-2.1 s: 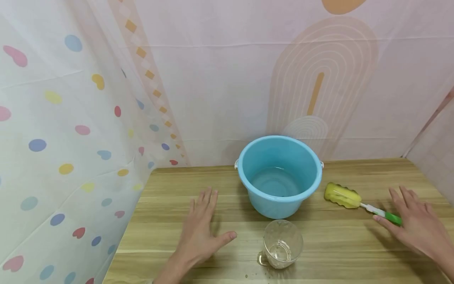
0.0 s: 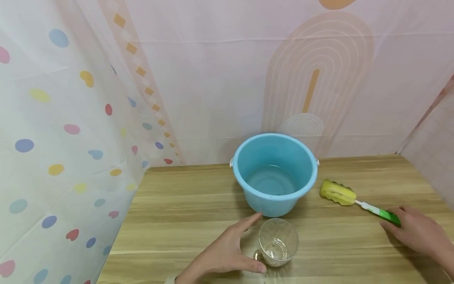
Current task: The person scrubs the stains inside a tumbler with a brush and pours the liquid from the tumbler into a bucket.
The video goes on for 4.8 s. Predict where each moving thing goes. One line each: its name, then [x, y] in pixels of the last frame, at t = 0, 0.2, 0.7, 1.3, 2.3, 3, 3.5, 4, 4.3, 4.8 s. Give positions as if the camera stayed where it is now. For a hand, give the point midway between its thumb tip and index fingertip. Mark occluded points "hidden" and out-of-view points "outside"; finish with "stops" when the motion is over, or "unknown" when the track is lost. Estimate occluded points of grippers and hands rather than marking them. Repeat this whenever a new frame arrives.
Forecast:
yellow sponge brush with green and white handle: [360, 204] [360, 204] [360, 205] [361, 203] [361, 202] [368, 198] [373, 197] [379, 190] [381, 187] [380, 184]
left hand: [253, 235] [255, 237] [263, 240] [270, 243] stops
right hand: [372, 217] [373, 218] [375, 218] [376, 216] [379, 214] [388, 215] [394, 215] [403, 212] [403, 209] [402, 205]

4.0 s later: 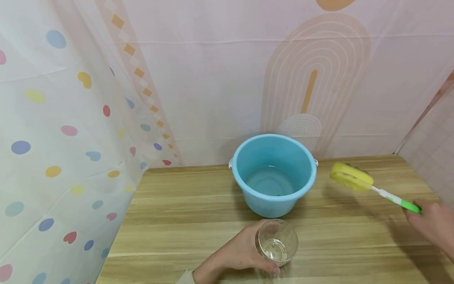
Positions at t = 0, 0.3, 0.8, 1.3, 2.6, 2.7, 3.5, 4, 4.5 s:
yellow sponge brush with green and white handle: [377, 190] [379, 187] [378, 184] [373, 184] [347, 203] [344, 203] [332, 215] [326, 220] [321, 223]
right hand: [401, 212] [401, 209] [400, 205] [397, 204] [374, 208] [372, 211] [364, 216] [360, 217] [358, 214]

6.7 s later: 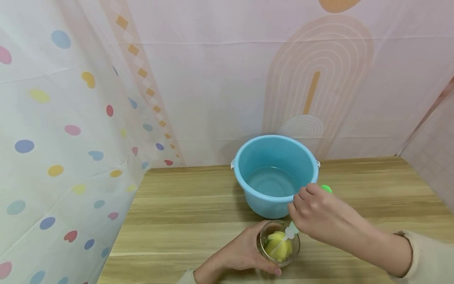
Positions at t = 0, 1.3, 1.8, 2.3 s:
right hand: [300, 205] [286, 209] [300, 207] [298, 212]

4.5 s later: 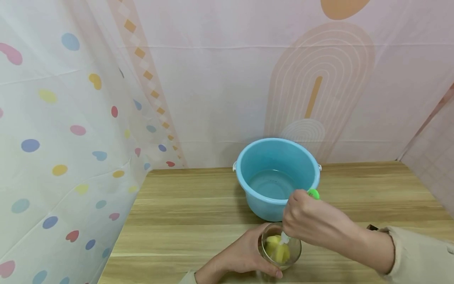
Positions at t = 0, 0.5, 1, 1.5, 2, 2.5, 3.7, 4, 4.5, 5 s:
yellow sponge brush with green and white handle: [283, 241] [285, 235] [293, 235] [289, 240] [284, 235] [289, 229] [289, 235] [287, 234] [290, 228] [297, 229]
right hand: [297, 211] [296, 203] [308, 201] [310, 208] [299, 204] [305, 194] [314, 201] [311, 197] [312, 192] [321, 193]

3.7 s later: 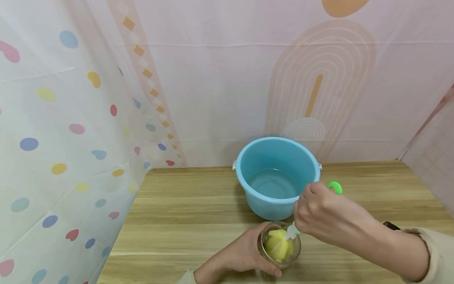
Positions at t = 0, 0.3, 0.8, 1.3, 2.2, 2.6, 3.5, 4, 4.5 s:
yellow sponge brush with green and white handle: [289, 235] [287, 233] [290, 227] [297, 228] [288, 229] [293, 223] [300, 233] [290, 230] [293, 218]
right hand: [314, 201] [311, 197] [313, 192] [322, 193] [313, 194] [321, 187] [331, 198] [316, 194] [320, 182]

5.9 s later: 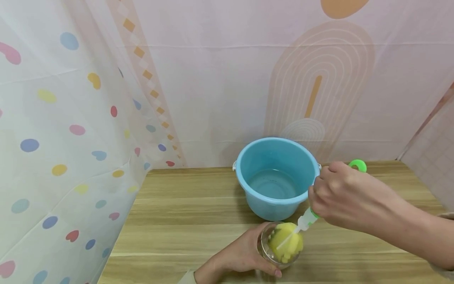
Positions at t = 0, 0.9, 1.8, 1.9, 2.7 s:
yellow sponge brush with green and white handle: [300, 227] [298, 214] [308, 222] [307, 224] [299, 216]
right hand: [331, 188] [329, 180] [346, 186] [343, 186] [336, 182]

